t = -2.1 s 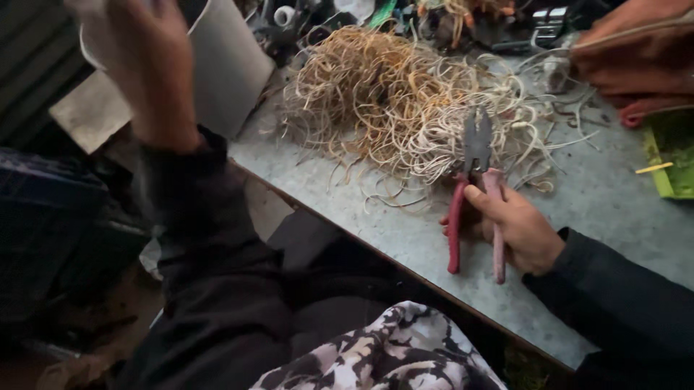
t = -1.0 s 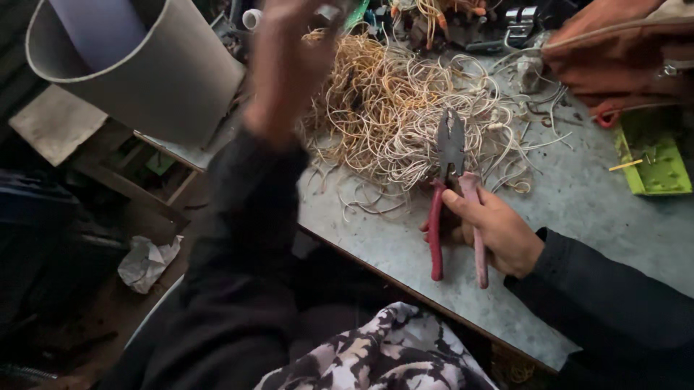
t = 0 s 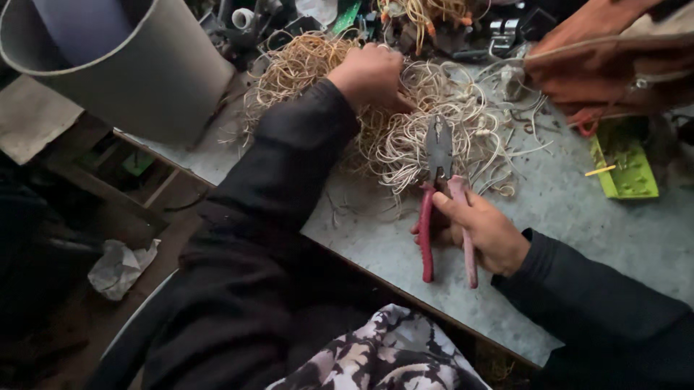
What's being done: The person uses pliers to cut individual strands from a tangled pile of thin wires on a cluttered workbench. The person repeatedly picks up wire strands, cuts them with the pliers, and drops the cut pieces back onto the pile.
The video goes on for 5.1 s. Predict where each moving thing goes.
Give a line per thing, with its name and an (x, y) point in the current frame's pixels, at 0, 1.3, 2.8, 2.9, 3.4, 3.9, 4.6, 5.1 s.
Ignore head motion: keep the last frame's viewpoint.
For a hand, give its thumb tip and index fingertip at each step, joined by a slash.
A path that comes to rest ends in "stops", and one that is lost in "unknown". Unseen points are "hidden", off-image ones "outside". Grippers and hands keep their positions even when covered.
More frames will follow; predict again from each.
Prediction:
red-handled pliers: (441, 179) (444, 183) (446, 183) (446, 183) (443, 182) (450, 178) (453, 180) (454, 188)
thin white wire strand: hidden hidden hidden (418, 52) (450, 88) (453, 105) (452, 127) (452, 126)
right hand: (441, 195)/(424, 194) (445, 199)/(426, 200) (446, 199)/(429, 201) (447, 201)/(430, 201) (448, 210)/(425, 186) (453, 203)/(429, 178) (451, 203)/(430, 184) (444, 209)/(433, 197)

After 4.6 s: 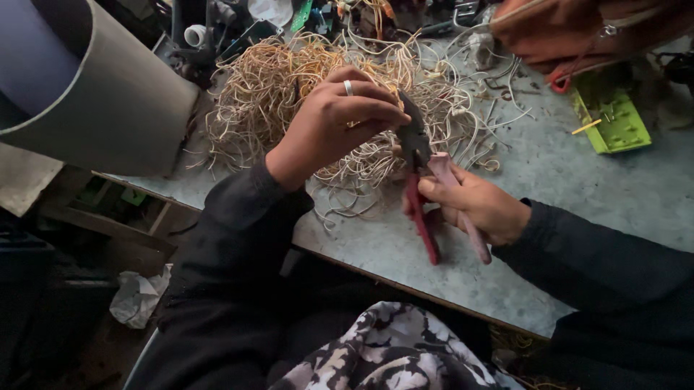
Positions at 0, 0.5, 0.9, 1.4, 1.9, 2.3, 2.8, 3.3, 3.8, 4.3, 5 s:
red-handled pliers: (423, 160) (426, 169) (414, 167) (405, 168) (409, 179) (408, 171) (419, 157) stops
thin white wire strand: hidden hidden hidden hidden (451, 31) outside (412, 28) (409, 73) (407, 70) (403, 74) (403, 97)
left hand: (395, 127)/(403, 116) (394, 122)/(397, 109) (100, 61)/(87, 43) (387, 58)/(413, 63) (427, 48)/(431, 45) (432, 23)/(426, 19) (406, 70)/(416, 54) (400, 80)/(402, 67) (385, 77)/(400, 68) (383, 79)/(397, 74) (396, 112)/(405, 100)
right hand: (423, 184)/(403, 168) (417, 191)/(407, 181) (415, 194)/(411, 170) (408, 197)/(406, 162) (407, 191)/(401, 167) (413, 187)/(403, 173) (425, 182)/(418, 145) (427, 182)/(420, 136) stops

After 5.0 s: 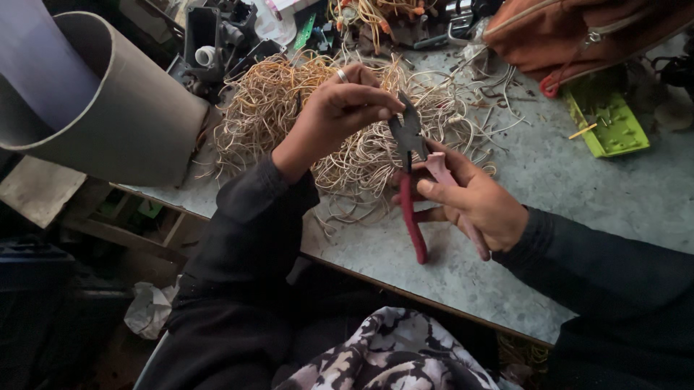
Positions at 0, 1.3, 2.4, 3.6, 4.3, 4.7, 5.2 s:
red-handled pliers: (418, 160) (419, 161) (419, 163) (422, 163) (436, 160) (425, 159) (420, 160)
left hand: (391, 120)/(399, 108) (393, 122)/(402, 110) (395, 127)/(404, 113) (396, 126)/(402, 112) (397, 118)/(399, 98) (285, 85)/(267, 61) (103, 63)/(97, 56)
right hand: (426, 185)/(417, 141) (426, 185)/(414, 139) (429, 182)/(422, 136) (428, 182)/(413, 163) (433, 165)/(434, 181) (422, 167)/(414, 177) (415, 174)/(401, 180)

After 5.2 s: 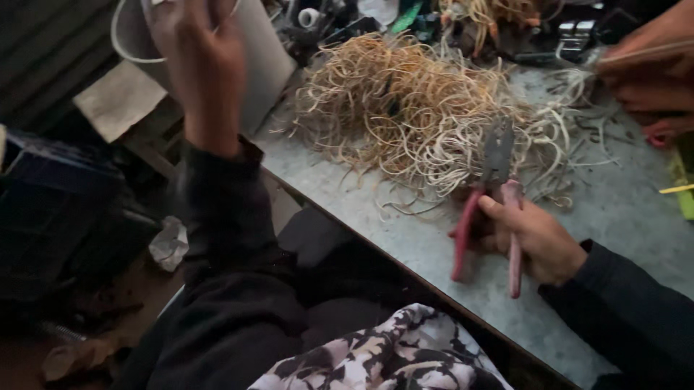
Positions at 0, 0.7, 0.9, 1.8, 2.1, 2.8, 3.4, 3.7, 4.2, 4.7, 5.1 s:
red-handled pliers: (494, 186) (485, 194) (487, 193) (486, 191) (489, 191) (493, 188) (499, 190) (499, 189) (502, 188) (508, 187) (509, 188)
thin white wire strand: hidden hidden (593, 80) (570, 82) (577, 79) (534, 90) (526, 114) (532, 120) (527, 141) stops
left hand: (232, 0)/outside (552, 120)/(554, 108) (562, 76)/(574, 74) (539, 91)/(555, 82) (543, 83)/(560, 77) (523, 82)/(535, 71) (508, 120)/(520, 112) (510, 125)/(523, 118) (506, 152)/(518, 144) (514, 146)/(523, 137) (513, 145)/(521, 139)
right hand: (486, 199)/(465, 200) (482, 212)/(456, 210) (486, 214)/(459, 212) (485, 210)/(460, 206) (487, 211)/(460, 207) (491, 206)/(464, 204) (493, 207)/(467, 202) (494, 208)/(470, 200) (497, 206)/(470, 201) (504, 205)/(467, 189) (508, 205)/(466, 187)

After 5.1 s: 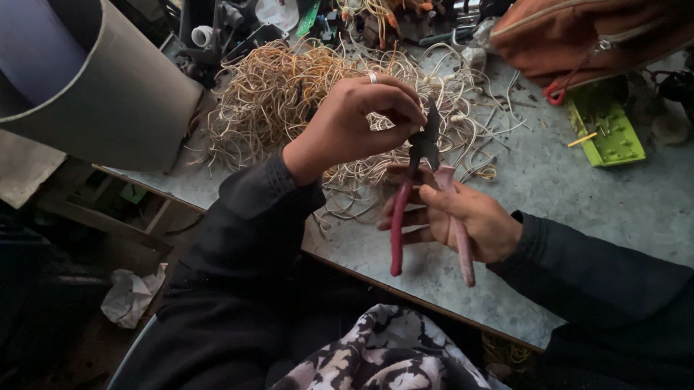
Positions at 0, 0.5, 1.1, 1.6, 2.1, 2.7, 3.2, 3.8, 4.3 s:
thin white wire strand: hidden hidden hidden hidden hidden (456, 29) (411, 39) (431, 91) (434, 99)
left hand: (414, 128)/(419, 120) (415, 127)/(419, 119) (413, 114)/(414, 100) (58, 45)/(48, 36) (423, 51)/(432, 45) (446, 51)/(446, 47) (409, 81)/(405, 62) (422, 117)/(423, 102) (424, 122)/(431, 107)
right hand: (426, 185)/(389, 175) (431, 193)/(399, 186) (417, 194)/(412, 200) (417, 183)/(409, 191) (408, 191)/(405, 201) (411, 198)/(404, 201) (423, 206)/(399, 186) (424, 203)/(403, 188) (427, 194)/(404, 178)

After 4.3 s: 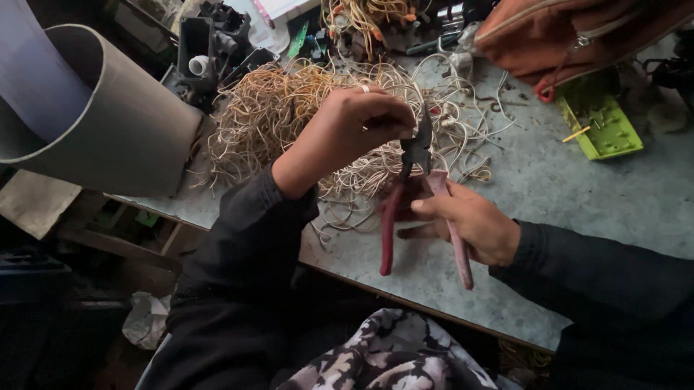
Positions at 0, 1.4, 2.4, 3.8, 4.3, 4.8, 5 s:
red-handled pliers: (418, 173) (450, 161) (412, 172) (409, 186) (414, 181) stops
thin white wire strand: hidden hidden hidden (418, 105) (415, 98) (417, 125) (415, 128)
left hand: (409, 133)/(414, 118) (381, 97)/(374, 69) (333, 78)/(336, 49) (429, 115)/(428, 99) (403, 102)/(410, 90) (407, 140)/(412, 127) (405, 143)/(409, 131)
right hand: (419, 202)/(397, 187) (445, 156)/(441, 170) (399, 188)/(395, 196) (403, 208)/(378, 202) (408, 198)/(384, 194) (411, 198)/(390, 195) (412, 196)/(391, 198)

